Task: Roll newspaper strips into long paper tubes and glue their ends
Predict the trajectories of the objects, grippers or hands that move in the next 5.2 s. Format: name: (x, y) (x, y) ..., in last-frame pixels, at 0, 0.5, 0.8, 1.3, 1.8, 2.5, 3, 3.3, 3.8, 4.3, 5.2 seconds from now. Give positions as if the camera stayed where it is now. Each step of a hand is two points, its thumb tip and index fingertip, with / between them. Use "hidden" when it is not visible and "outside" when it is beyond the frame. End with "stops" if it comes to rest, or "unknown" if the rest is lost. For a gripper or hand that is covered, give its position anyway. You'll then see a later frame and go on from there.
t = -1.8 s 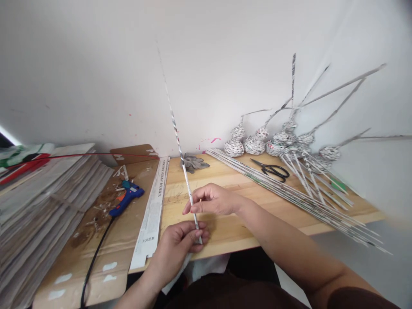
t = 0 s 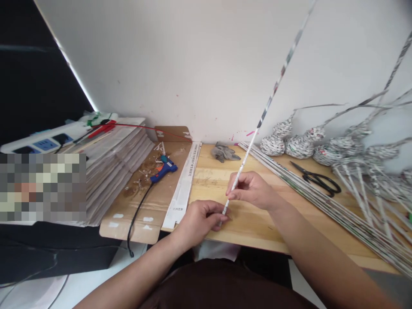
long rolled newspaper tube: (265, 112) (284, 132) (300, 168) (269, 193) (245, 208) (248, 210) (216, 238) (216, 230) (214, 245) (217, 241) (218, 239)
left hand: (228, 217)/(230, 214) (214, 212)/(217, 209) (201, 210)/(201, 207) (185, 216)/(183, 212) (170, 190)/(171, 189) (169, 184)/(166, 183) (161, 182)/(157, 182) (158, 185)/(155, 184) (160, 186)/(158, 183) stops
right hand: (227, 197)/(231, 195) (222, 197)/(224, 194) (216, 205)/(217, 200) (212, 209)/(212, 207) (203, 200)/(205, 201) (203, 204)/(201, 195) (191, 210)/(192, 228) (185, 211)/(188, 223) (185, 211)/(182, 233) (181, 211)/(185, 221) (173, 211)/(183, 214)

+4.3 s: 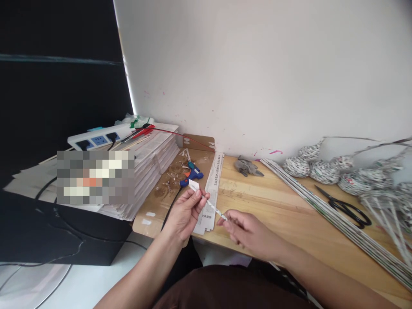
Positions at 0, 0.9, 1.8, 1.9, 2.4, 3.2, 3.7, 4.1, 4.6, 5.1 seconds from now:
long rolled newspaper tube: (263, 255) (264, 254) (254, 254) (253, 250) (248, 248) (262, 254) (262, 263) (264, 271) (258, 266) (250, 262)
left hand: (201, 193)/(199, 191) (201, 192)/(201, 189) (197, 183)/(203, 186) (198, 182)/(203, 186) (199, 184)/(205, 187) (187, 184)/(194, 186) (180, 181)/(184, 182) (178, 181)/(184, 183) (182, 185)/(188, 185) (188, 189)/(193, 189)
right hand: (225, 221)/(225, 230) (220, 219)/(223, 223) (219, 204)/(219, 222) (220, 203)/(217, 219) (220, 206)/(218, 224) (228, 218)/(227, 233) (222, 217)/(223, 239) (229, 231)/(228, 252) (215, 214)/(219, 236) (208, 216)/(207, 230)

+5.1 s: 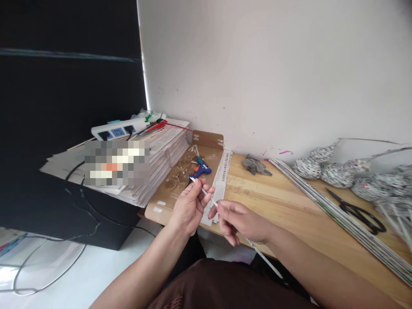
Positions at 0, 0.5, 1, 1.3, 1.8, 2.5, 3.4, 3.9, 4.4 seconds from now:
long rolled newspaper tube: (257, 251) (256, 248) (254, 251) (254, 247) (249, 246) (247, 248) (238, 245) (233, 246) (228, 240)
left hand: (199, 181)/(203, 181) (198, 186)/(202, 186) (199, 189)/(202, 189) (202, 191)/(204, 186) (201, 192)/(203, 187) (199, 195)/(200, 189) (196, 196)/(195, 191) (194, 195)/(192, 192) (191, 193)/(191, 192)
right hand: (218, 207)/(216, 220) (214, 212)/(220, 218) (212, 212)/(212, 222) (216, 206)/(214, 221) (213, 206)/(212, 220) (208, 209)/(211, 220) (206, 204)/(204, 222) (201, 205)/(201, 225) (187, 190)/(190, 188)

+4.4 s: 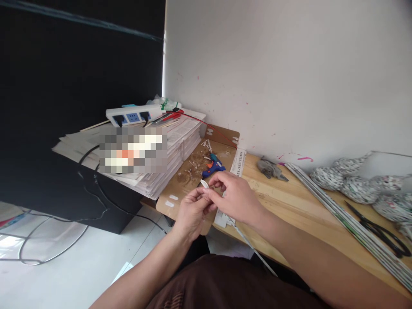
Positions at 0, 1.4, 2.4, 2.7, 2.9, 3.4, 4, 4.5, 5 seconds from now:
long rolled newspaper tube: (255, 251) (239, 246) (246, 241) (246, 241) (246, 241) (246, 240) (238, 236) (241, 245) (251, 246)
blue hot glue gun: (214, 167) (233, 155) (235, 189) (236, 189) (236, 189) (237, 189) (236, 164) (213, 165) (211, 168)
left hand: (213, 193)/(210, 191) (198, 192)/(194, 189) (207, 184)/(203, 180) (207, 184)/(204, 181) (207, 184)/(203, 181) (207, 183)/(203, 180) (201, 184)/(195, 181) (200, 195)/(196, 191) (204, 188)/(200, 185)
right hand: (209, 190)/(212, 187) (228, 174)/(231, 165) (234, 205)/(229, 199) (234, 205)/(229, 200) (235, 205)/(229, 200) (235, 203)/(234, 203) (236, 169)/(236, 175) (206, 165)/(210, 169) (216, 197)/(216, 200)

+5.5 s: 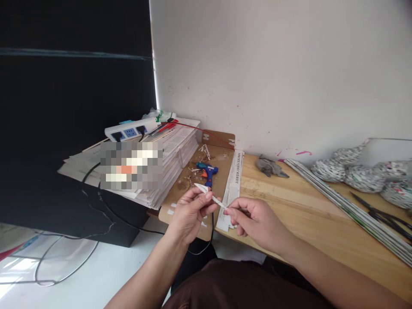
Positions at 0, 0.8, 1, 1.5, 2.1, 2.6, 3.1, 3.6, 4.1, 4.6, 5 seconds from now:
long rolled newspaper tube: (264, 245) (271, 243) (275, 243) (278, 245) (284, 254) (311, 271) (365, 267) (389, 265) outside hidden hidden
left hand: (212, 194)/(208, 193) (216, 195)/(214, 195) (218, 196)/(216, 194) (220, 197)/(217, 198) (229, 197)/(229, 195) (238, 200)/(238, 197) (237, 188)/(234, 188) (250, 190)/(244, 186) (228, 197)/(225, 200) (235, 217)/(237, 200) (236, 220)/(238, 206)
right hand: (227, 210)/(230, 219) (234, 212)/(232, 222) (237, 210)/(235, 226) (239, 216)/(237, 228) (249, 215)/(248, 235) (261, 224)/(256, 244) (321, 244)/(309, 236) (343, 237)/(326, 236) (345, 193)/(344, 191) (344, 191)/(345, 191) (255, 215)/(248, 208)

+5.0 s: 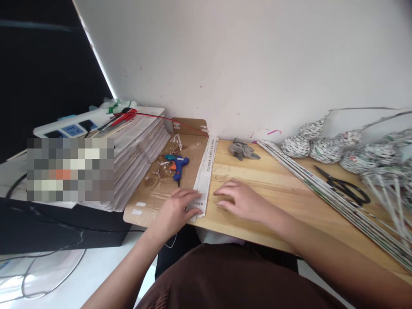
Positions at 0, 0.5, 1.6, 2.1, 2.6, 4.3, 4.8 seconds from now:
newspaper strip with black print: (204, 174) (205, 175) (217, 177) (207, 171) (203, 168) (205, 185) (205, 185)
newspaper strip with red and black print: hidden hidden (222, 175) (223, 176) (222, 175) (220, 206) (217, 217)
left hand: (201, 211)/(205, 196) (199, 218)/(201, 189) (210, 184)/(211, 187) (208, 170)/(199, 175) (202, 168)/(197, 172) unknown
right hand: (218, 203)/(214, 196) (205, 203)/(205, 206) (216, 180)/(222, 185) (217, 179)/(217, 181) (222, 193)/(213, 190) (218, 196)/(208, 196) (216, 230)/(204, 229)

